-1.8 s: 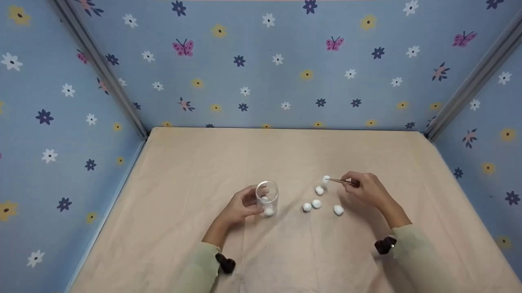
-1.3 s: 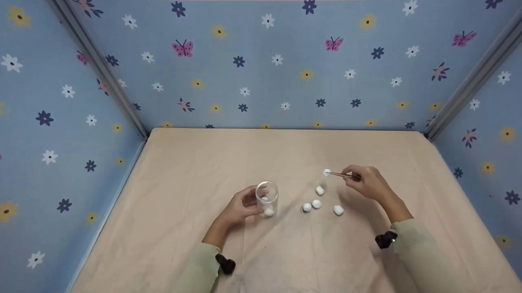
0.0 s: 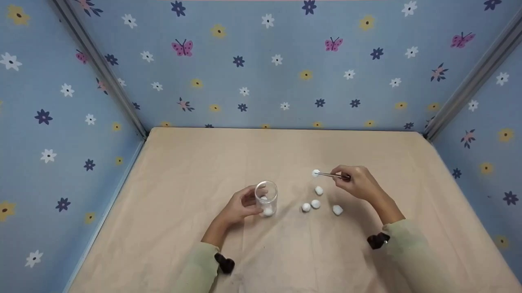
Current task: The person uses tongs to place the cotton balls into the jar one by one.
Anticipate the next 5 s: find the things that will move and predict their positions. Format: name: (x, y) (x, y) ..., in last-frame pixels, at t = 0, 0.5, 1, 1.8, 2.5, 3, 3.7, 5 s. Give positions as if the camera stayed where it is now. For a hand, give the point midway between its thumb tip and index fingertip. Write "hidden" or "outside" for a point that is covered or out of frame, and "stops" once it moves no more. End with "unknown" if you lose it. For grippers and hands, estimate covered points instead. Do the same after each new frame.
metal tongs: (334, 176) (328, 175) (321, 176) (308, 178) (297, 181) (291, 182) (291, 183) (306, 178)
white cotton ball: (316, 173) (310, 172) (303, 174) (289, 177) (277, 180) (271, 182) (270, 183) hidden
right hand: (327, 173) (322, 173) (315, 173) (303, 175) (291, 178) (285, 179) (285, 181) (301, 176)

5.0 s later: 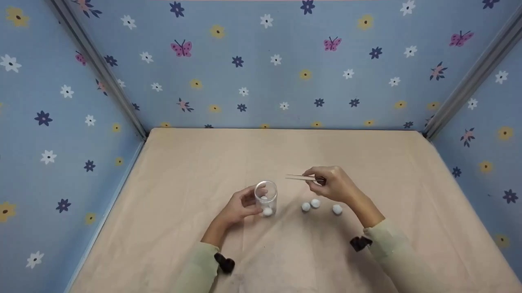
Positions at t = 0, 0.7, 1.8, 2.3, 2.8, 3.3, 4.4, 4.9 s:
metal tongs: (306, 177) (321, 176) (333, 180) (332, 187) (332, 190) (332, 190) (336, 180) (333, 177)
white cotton ball: (318, 190) (318, 190) (318, 190) (318, 190) (318, 190) (318, 190) (319, 179) (315, 175)
right hand: (300, 176) (314, 173) (328, 178) (328, 185) (328, 189) (327, 189) (330, 178) (326, 175)

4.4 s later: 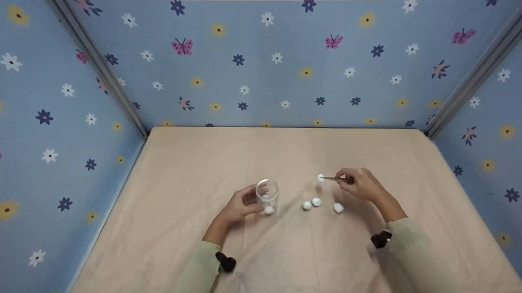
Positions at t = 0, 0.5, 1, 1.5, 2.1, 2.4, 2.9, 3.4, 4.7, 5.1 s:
metal tongs: (337, 179) (334, 176) (328, 175) (323, 173) (315, 173) (310, 174) (300, 177) (291, 181) (301, 184) (309, 189)
white cotton ball: (321, 177) (317, 174) (311, 174) (305, 172) (297, 172) (292, 173) (281, 176) (271, 182) hidden hidden
right hand: (331, 177) (328, 174) (322, 173) (317, 172) (310, 171) (305, 172) (294, 175) (285, 179) (296, 182) (304, 186)

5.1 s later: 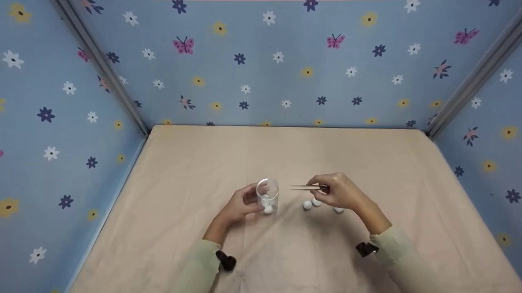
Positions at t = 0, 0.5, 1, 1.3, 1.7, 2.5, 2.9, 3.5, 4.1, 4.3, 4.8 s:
metal tongs: (310, 188) (317, 191) (320, 194) (321, 196) (322, 201) (322, 203) (322, 203) (324, 198) (324, 191) (325, 188) (323, 177)
white cotton ball: (308, 204) (308, 204) (308, 204) (308, 204) (308, 204) (308, 204) (307, 206) (308, 201) (308, 192) (308, 189) (306, 178)
right hand: (304, 186) (313, 189) (316, 193) (317, 195) (317, 199) (317, 202) (317, 201) (320, 197) (319, 189) (319, 185) (318, 176)

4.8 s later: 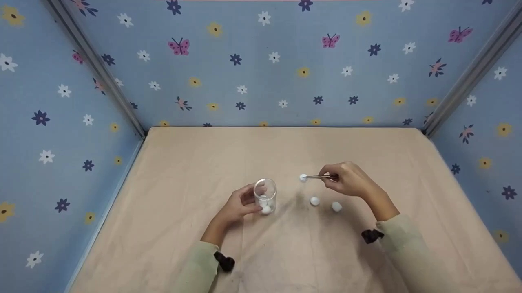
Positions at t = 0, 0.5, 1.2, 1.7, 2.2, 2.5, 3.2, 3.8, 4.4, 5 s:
metal tongs: (321, 177) (319, 175) (309, 173) (299, 173) (290, 176) (288, 178) (288, 180) (294, 180) (307, 182) (322, 186)
white cotton ball: (303, 177) (301, 175) (290, 174) (280, 173) (271, 177) (269, 180) hidden hidden hidden hidden
right hand: (316, 176) (314, 174) (304, 172) (294, 171) (285, 175) (283, 177) (283, 178) (289, 178) (302, 180) (317, 184)

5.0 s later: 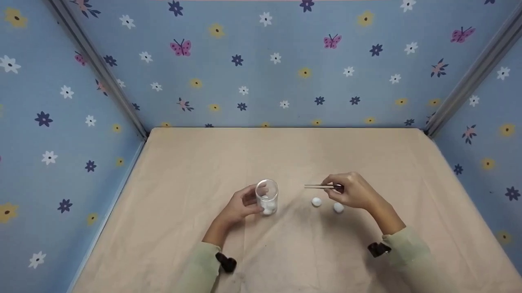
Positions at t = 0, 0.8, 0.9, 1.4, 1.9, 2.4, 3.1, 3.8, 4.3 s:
metal tongs: (324, 186) (333, 190) (332, 192) (331, 197) (332, 200) (332, 200) (332, 198) (332, 187) (330, 180)
white cotton ball: (316, 202) (316, 202) (316, 202) (316, 202) (316, 202) (316, 202) (315, 200) (314, 188) (313, 181)
right hand: (319, 185) (328, 189) (328, 191) (327, 195) (328, 199) (328, 198) (327, 196) (327, 185) (326, 179)

